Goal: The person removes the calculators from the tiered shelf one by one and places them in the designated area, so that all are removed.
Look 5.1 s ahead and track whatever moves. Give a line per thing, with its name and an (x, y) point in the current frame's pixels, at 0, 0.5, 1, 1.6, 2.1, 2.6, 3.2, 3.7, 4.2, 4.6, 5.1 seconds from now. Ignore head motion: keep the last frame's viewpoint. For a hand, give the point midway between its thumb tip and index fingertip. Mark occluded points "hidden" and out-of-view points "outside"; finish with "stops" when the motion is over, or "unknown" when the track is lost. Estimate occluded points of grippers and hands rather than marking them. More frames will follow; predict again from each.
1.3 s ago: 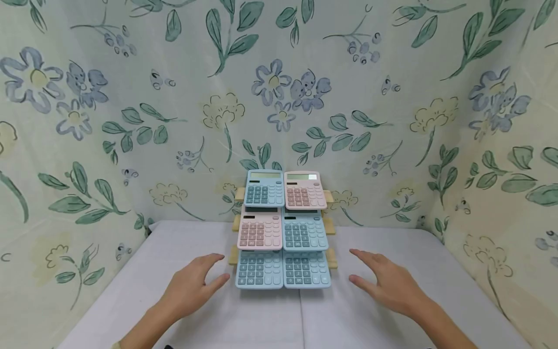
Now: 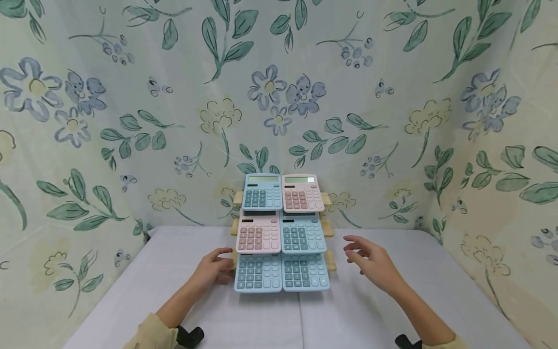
right hand: (349, 246) (343, 234) (337, 217) (332, 207) (327, 204) (324, 203) (324, 204) (324, 203) (325, 202) (326, 202) (330, 202)

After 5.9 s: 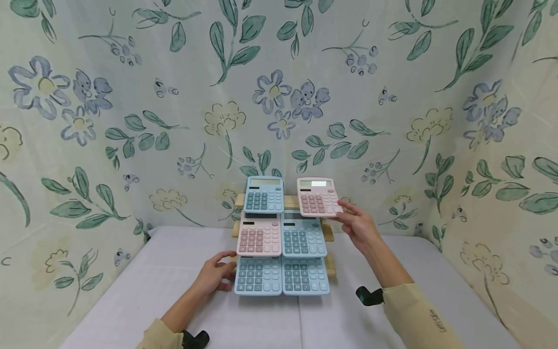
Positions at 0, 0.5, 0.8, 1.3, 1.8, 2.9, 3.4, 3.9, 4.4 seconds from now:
pink calculator: (318, 197) (329, 198) (336, 201) (346, 206) (357, 208) (377, 231) (383, 241) (384, 245) (385, 246)
right hand: (343, 207) (353, 210) (361, 212) (373, 216) (384, 220) (404, 241) (408, 250) (413, 256) (415, 258)

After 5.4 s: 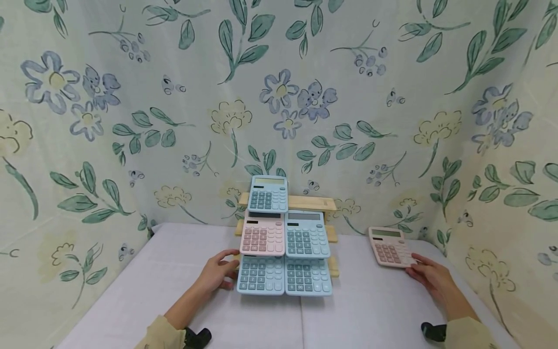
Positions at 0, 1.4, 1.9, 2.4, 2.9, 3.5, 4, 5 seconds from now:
right hand: (422, 261) (415, 247) (389, 230) (373, 222) (355, 216) (328, 213) (308, 207) (292, 207)

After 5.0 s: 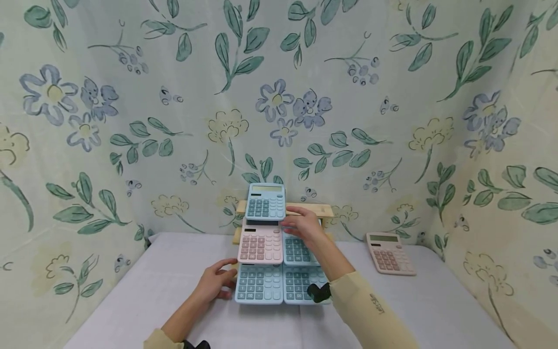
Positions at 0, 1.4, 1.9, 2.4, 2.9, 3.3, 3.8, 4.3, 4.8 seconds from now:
light blue calculator: (266, 202) (265, 204) (265, 204) (264, 204) (265, 204) (266, 204) (269, 203) (277, 201) (291, 202)
right hand: (289, 214) (286, 216) (285, 215) (283, 214) (283, 214) (285, 213) (289, 212) (298, 211) (314, 212)

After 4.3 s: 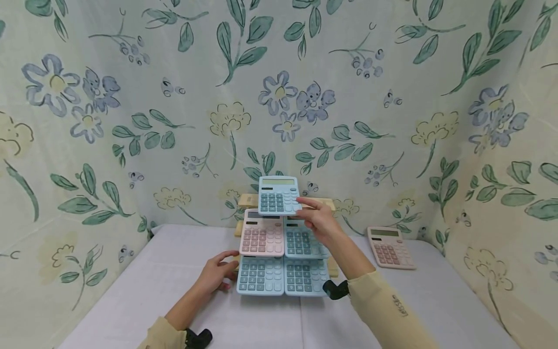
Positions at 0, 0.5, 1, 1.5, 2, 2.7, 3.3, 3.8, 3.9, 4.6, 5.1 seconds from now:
light blue calculator: (279, 196) (293, 196) (311, 196) (325, 199) (339, 200) (359, 210) (363, 223) (359, 234) (358, 235) (354, 242) (354, 242)
right hand: (300, 206) (316, 207) (333, 208) (349, 210) (363, 212) (383, 222) (386, 236) (382, 244) (381, 246) (376, 253) (376, 253)

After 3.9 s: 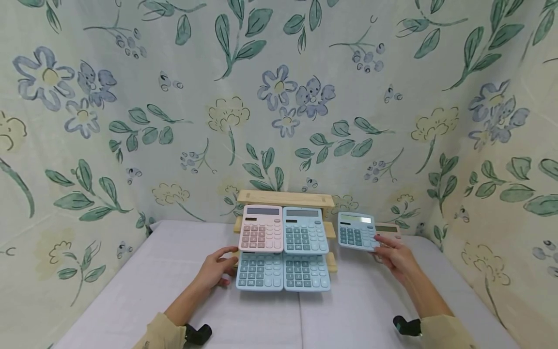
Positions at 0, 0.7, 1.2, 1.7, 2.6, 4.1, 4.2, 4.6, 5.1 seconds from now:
light blue calculator: (357, 232) (353, 238) stops
right hand: (380, 242) (375, 249) (375, 249) (374, 253) (374, 256) (382, 251) (389, 251) (410, 255) (416, 258)

